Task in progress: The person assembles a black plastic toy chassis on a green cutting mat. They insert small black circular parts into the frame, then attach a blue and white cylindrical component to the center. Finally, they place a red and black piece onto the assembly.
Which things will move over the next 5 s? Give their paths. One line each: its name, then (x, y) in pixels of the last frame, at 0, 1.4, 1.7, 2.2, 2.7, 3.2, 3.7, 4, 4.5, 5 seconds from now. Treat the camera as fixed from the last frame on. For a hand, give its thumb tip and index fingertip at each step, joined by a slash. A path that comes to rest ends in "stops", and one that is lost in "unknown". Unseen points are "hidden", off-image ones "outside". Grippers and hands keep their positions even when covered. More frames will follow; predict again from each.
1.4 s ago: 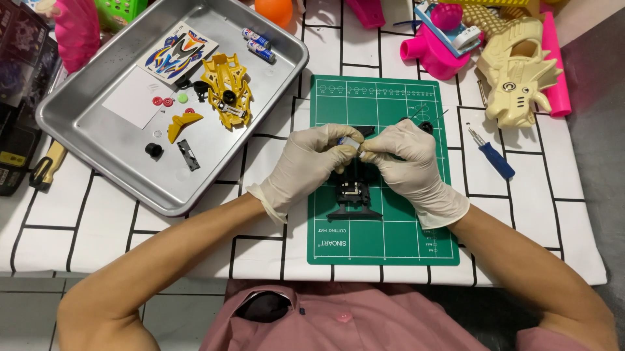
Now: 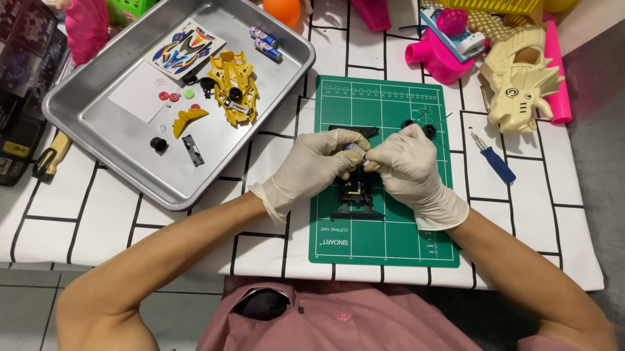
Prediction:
small blue and silver motor: (355, 150) (356, 149) (356, 144) (364, 151) (359, 145) (362, 153) (368, 150) stops
left hand: (363, 152)/(368, 145) (363, 152)/(368, 143) (362, 148)/(368, 135) (370, 158)/(374, 138) (368, 154)/(372, 135) (366, 153)/(371, 138) (374, 165)/(373, 128) (371, 160)/(370, 132) (367, 156)/(369, 133) (367, 156)/(368, 132)
right hand: (362, 163)/(366, 162) (358, 159)/(368, 162) (362, 155)/(369, 155) (372, 161)/(374, 157) (365, 152)/(369, 157) (372, 163)/(374, 141) (373, 163)/(380, 144) stops

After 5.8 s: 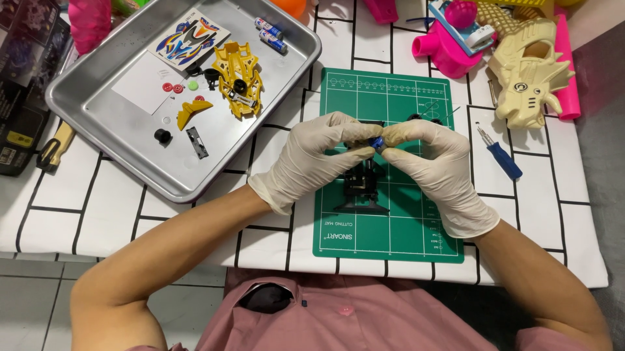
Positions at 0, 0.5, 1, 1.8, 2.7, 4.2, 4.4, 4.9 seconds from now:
small blue and silver motor: (377, 142) (377, 143) (377, 143) (376, 145) (373, 151) (355, 181) stops
left hand: (373, 149)/(377, 126) (372, 151)/(376, 128) (377, 154)/(380, 126) (375, 153)/(379, 128) (372, 157)/(380, 136) (349, 171)/(353, 172) (348, 172)/(353, 172) (353, 177)/(355, 170)
right hand: (379, 152)/(389, 139) (380, 152)/(389, 138) (381, 151)/(391, 137) (381, 152)/(389, 138) (377, 160)/(385, 151) (365, 182)/(360, 182) stops

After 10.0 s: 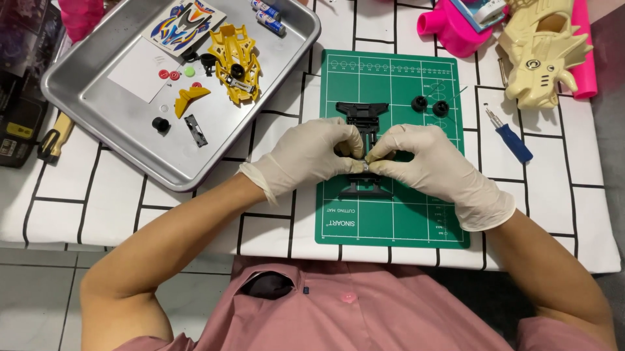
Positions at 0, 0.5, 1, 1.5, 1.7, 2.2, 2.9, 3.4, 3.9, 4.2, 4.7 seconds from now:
small blue and silver motor: (365, 167) (365, 167) (366, 161) (368, 155) (367, 154) (367, 143) (366, 144) (368, 138) (371, 141) stops
black toy car chassis: (363, 148) (364, 149) (366, 147) (373, 134) (372, 132) (374, 122) stops
left hand: (360, 170)/(356, 154) (362, 170)/(353, 160) (367, 169)/(362, 142) (370, 165)/(350, 111) (379, 161)/(371, 108) (377, 153)/(379, 122) (375, 153)/(372, 130) (379, 150)/(378, 126) (371, 151)/(373, 128) (372, 151)/(373, 129) (378, 164)/(380, 131)
right hand: (373, 170)/(370, 162) (369, 171)/(370, 161) (370, 173)/(372, 157) (374, 163)/(386, 144) (370, 159)/(387, 139) (371, 146)/(397, 134) (364, 151)/(371, 133) (369, 145)/(376, 129) (365, 151)/(375, 132) (367, 151)/(377, 131) (364, 149)/(371, 122)

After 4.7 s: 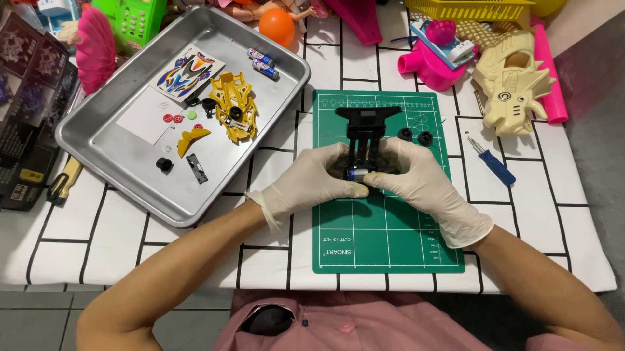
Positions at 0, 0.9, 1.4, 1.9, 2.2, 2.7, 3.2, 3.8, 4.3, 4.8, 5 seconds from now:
left hand: (369, 193)/(368, 162) (375, 185)/(363, 169) (374, 186)/(363, 167) (372, 194)/(360, 174) (375, 191)/(359, 176) (374, 179)/(352, 177) (374, 173)/(355, 173) (372, 175)/(354, 174) (372, 183)/(359, 169) (357, 175)/(343, 144) (354, 174)/(338, 142)
right hand: (354, 180)/(359, 154) (356, 183)/(360, 162) (356, 180)/(362, 158) (347, 182)/(353, 164) (351, 177)/(355, 162) (353, 175)/(353, 158) (368, 166)/(360, 152) (368, 168)/(362, 150) (364, 168)/(360, 150) (369, 168)/(365, 144) (374, 168)/(369, 145)

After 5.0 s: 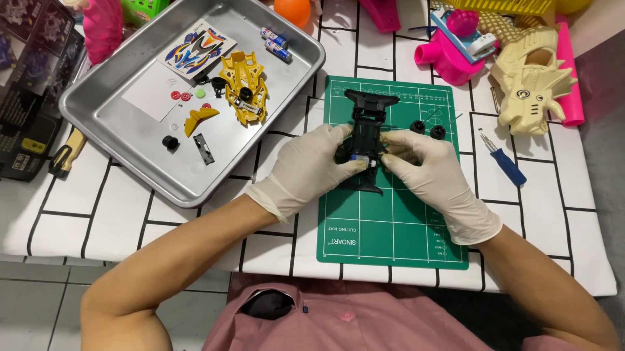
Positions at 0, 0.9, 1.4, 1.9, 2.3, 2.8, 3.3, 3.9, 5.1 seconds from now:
yellow toy car body shell: (245, 87) (245, 87) (245, 87) (245, 87) (245, 87) (245, 87) (232, 86) (216, 57) (244, 55)
yellow toy spoiler: (199, 117) (199, 117) (199, 117) (199, 117) (197, 118) (197, 141) stops
small black toy wheel: (246, 94) (246, 94) (246, 94) (246, 94) (246, 94) (246, 94) (231, 91) (254, 45) hidden
black round toy tire: (218, 83) (218, 83) (216, 83) (206, 95) (198, 105) (186, 119) stops
left hand: (364, 165)/(350, 131) (197, 52)/(203, 48) (212, 87)/(210, 79) (200, 85)/(186, 76) (187, 109)/(196, 103) (214, 103)/(222, 72) (218, 114)/(224, 83) (186, 50)/(194, 52) (205, 51)/(219, 27)

